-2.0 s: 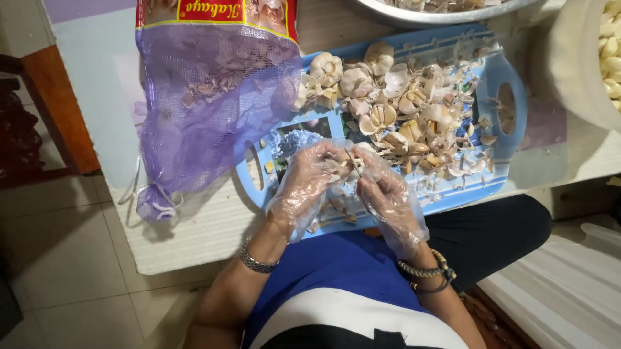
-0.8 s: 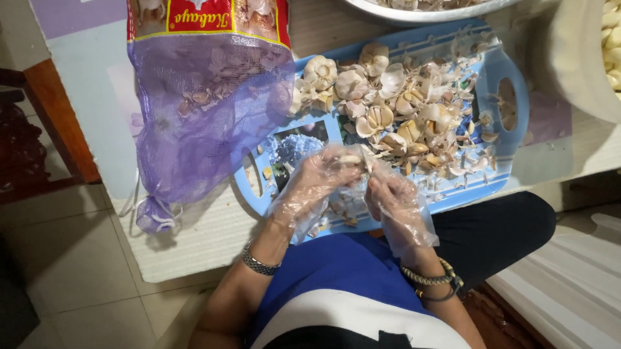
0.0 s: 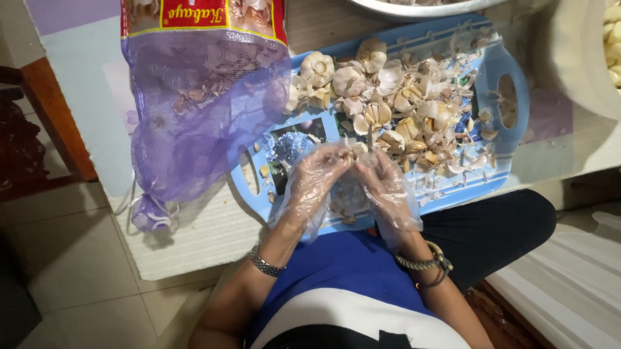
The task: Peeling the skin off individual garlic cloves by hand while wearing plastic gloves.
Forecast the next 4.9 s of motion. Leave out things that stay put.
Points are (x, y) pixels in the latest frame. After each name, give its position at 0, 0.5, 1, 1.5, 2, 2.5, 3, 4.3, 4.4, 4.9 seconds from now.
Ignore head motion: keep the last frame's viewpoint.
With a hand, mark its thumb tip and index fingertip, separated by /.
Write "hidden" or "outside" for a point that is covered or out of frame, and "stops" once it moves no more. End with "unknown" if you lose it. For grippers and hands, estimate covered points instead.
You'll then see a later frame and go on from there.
small paring knife: (371, 143) (382, 144) (394, 144) (385, 157) (395, 157) (378, 184) (375, 182) (376, 189) (376, 190) (395, 187)
garlic clove: (357, 150) (347, 150) (349, 150) (358, 152) (362, 166) (364, 170) (367, 173) (370, 171) (369, 171) (370, 187)
left hand: (360, 160)/(350, 143) (344, 163)/(347, 156) (339, 155)/(338, 148) (364, 165)/(357, 147) (353, 166)/(358, 156) (358, 169)/(366, 161) (362, 174)/(364, 164) (375, 175)/(374, 179) (374, 178)/(371, 179) (371, 189)/(378, 166)
right hand: (356, 175)/(362, 172) (369, 150)/(335, 156) (370, 147)/(373, 143) (353, 161)/(365, 165) (400, 155)/(378, 154) (408, 197)/(391, 171) (378, 201)/(372, 178) (385, 207)/(375, 173) (387, 203)/(377, 172) (399, 203)/(387, 178)

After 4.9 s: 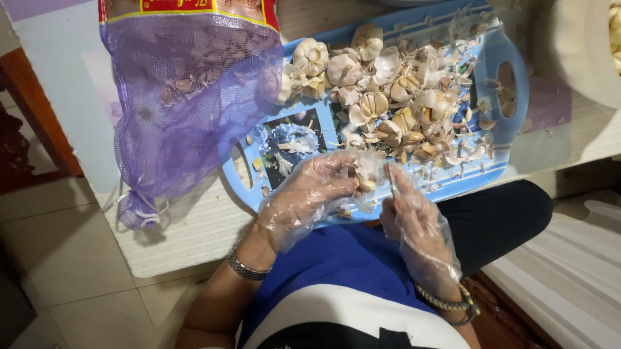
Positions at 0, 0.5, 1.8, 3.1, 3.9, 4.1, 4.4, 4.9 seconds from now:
small paring knife: (392, 182) (374, 190) (373, 187) (389, 169) (396, 170) (394, 176) (382, 182) (373, 181)
garlic clove: (366, 183) (362, 176) stops
left hand: (367, 186)/(374, 162) (360, 181)/(371, 162) (359, 175)/(364, 158) (359, 176)/(361, 164) (357, 178)/(361, 163) (354, 178)/(361, 163) (357, 180)/(359, 164) (354, 184)/(356, 163)
right hand: (396, 199)/(384, 174) (398, 213)/(382, 181) (393, 202)/(366, 175) (391, 181)/(384, 153) (398, 185)/(398, 153) (398, 191)/(394, 155) (390, 201)/(384, 161) (380, 199)/(369, 166)

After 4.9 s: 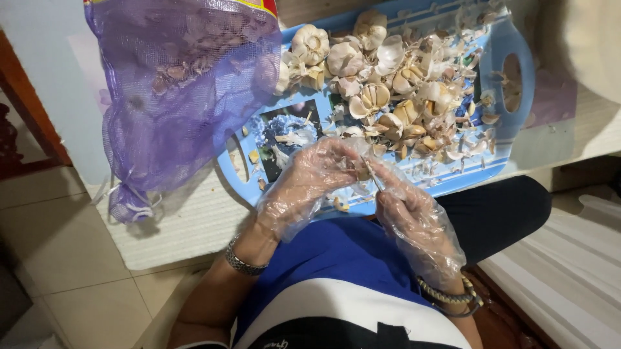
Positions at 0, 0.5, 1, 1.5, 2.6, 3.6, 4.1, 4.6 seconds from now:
small paring knife: (375, 177) (370, 172) (393, 170) (365, 184) (366, 185) (370, 181) (362, 185) (362, 181)
left hand: (355, 181)/(357, 159) (369, 175)/(362, 159) (350, 165)/(353, 170) (362, 162)/(368, 160) (350, 156)/(363, 154) (354, 164)/(363, 157) (354, 158)/(365, 157) (351, 157)/(358, 160)
right hand: (382, 197)/(370, 161) (375, 185)/(365, 162) (397, 186)/(390, 157) (368, 201)/(361, 165) (378, 202)/(362, 173) (372, 190)/(364, 161) (370, 209)/(366, 168) (365, 186)/(353, 158)

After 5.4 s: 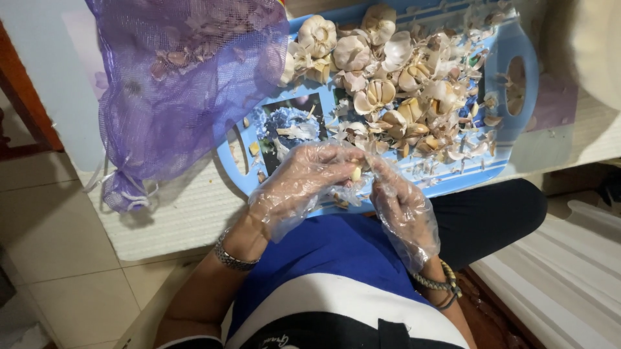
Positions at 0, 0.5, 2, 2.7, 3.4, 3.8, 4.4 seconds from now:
small paring knife: (372, 173) (391, 163) (567, 162) (439, 173) (355, 181) (355, 178) (366, 171)
garlic clove: hidden hidden (307, 173) (326, 176) (344, 179) (349, 176) (355, 169)
left hand: (359, 167)/(366, 157) (356, 170)/(362, 151) (274, 134)/(280, 123) (312, 168)/(308, 165) (345, 176)/(344, 169) (352, 178)/(344, 173) (349, 171)/(350, 160)
right hand: (381, 191)/(372, 165) (384, 193)/(378, 163) (552, 125)/(523, 110) (439, 156)/(437, 165) (359, 197)/(351, 170) (361, 192)/(353, 168) (371, 188)/(363, 166)

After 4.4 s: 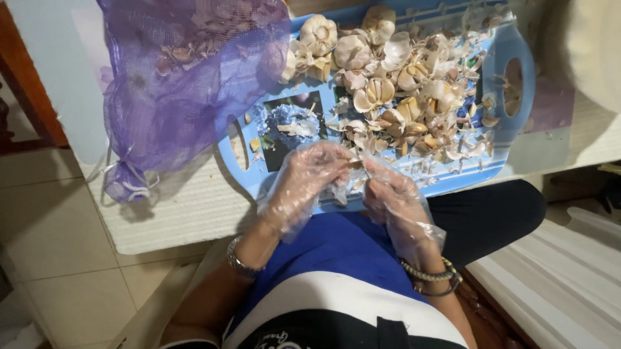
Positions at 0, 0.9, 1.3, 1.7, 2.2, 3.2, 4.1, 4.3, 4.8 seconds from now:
small paring knife: (365, 167) (395, 156) (369, 175) (371, 174) (368, 176) (372, 185) (375, 164) (374, 165) (383, 164)
left hand: (348, 166)/(349, 155) (363, 173)/(368, 154) (361, 160)/(362, 151) (356, 163)/(361, 153) (361, 175)/(362, 151) (359, 173)/(361, 156) (361, 180)/(368, 164) (358, 171)/(370, 162) (372, 173)/(368, 154)
right hand: (370, 184)/(362, 162) (400, 167)/(393, 140) (371, 195)/(367, 158) (372, 193)/(366, 165) (370, 186)/(363, 166) (382, 191)/(373, 160) (380, 186)/(376, 160) (378, 186)/(377, 163) (386, 175)/(384, 151)

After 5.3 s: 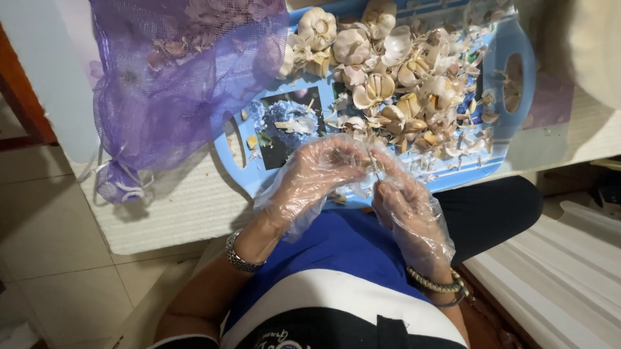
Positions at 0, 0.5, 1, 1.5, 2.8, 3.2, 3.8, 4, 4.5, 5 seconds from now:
small paring knife: (376, 168) (372, 165) (377, 160) (381, 165) (380, 168) (384, 175) (368, 181) (369, 176) (387, 168) (370, 192)
garlic clove: (369, 164) (365, 165) (370, 159) (360, 157) (361, 174) (360, 171) (360, 172) (361, 171) (361, 181) (361, 182)
left hand: (378, 172)/(370, 151) (368, 168)/(358, 155) (365, 162)/(361, 151) (363, 161)/(366, 142) (358, 172)/(364, 168) (359, 170)/(365, 157) (366, 173)/(358, 172) (372, 175)/(365, 169) (366, 183)/(367, 167) (350, 180)/(356, 175)
right hand: (376, 182)/(369, 153) (374, 181)/(360, 161) (380, 173)/(366, 150) (387, 178)/(378, 153) (393, 190)/(380, 171) (403, 187)/(382, 160) (381, 203)/(364, 171) (375, 199)/(366, 170) (397, 192)/(390, 158) (391, 204)/(373, 172)

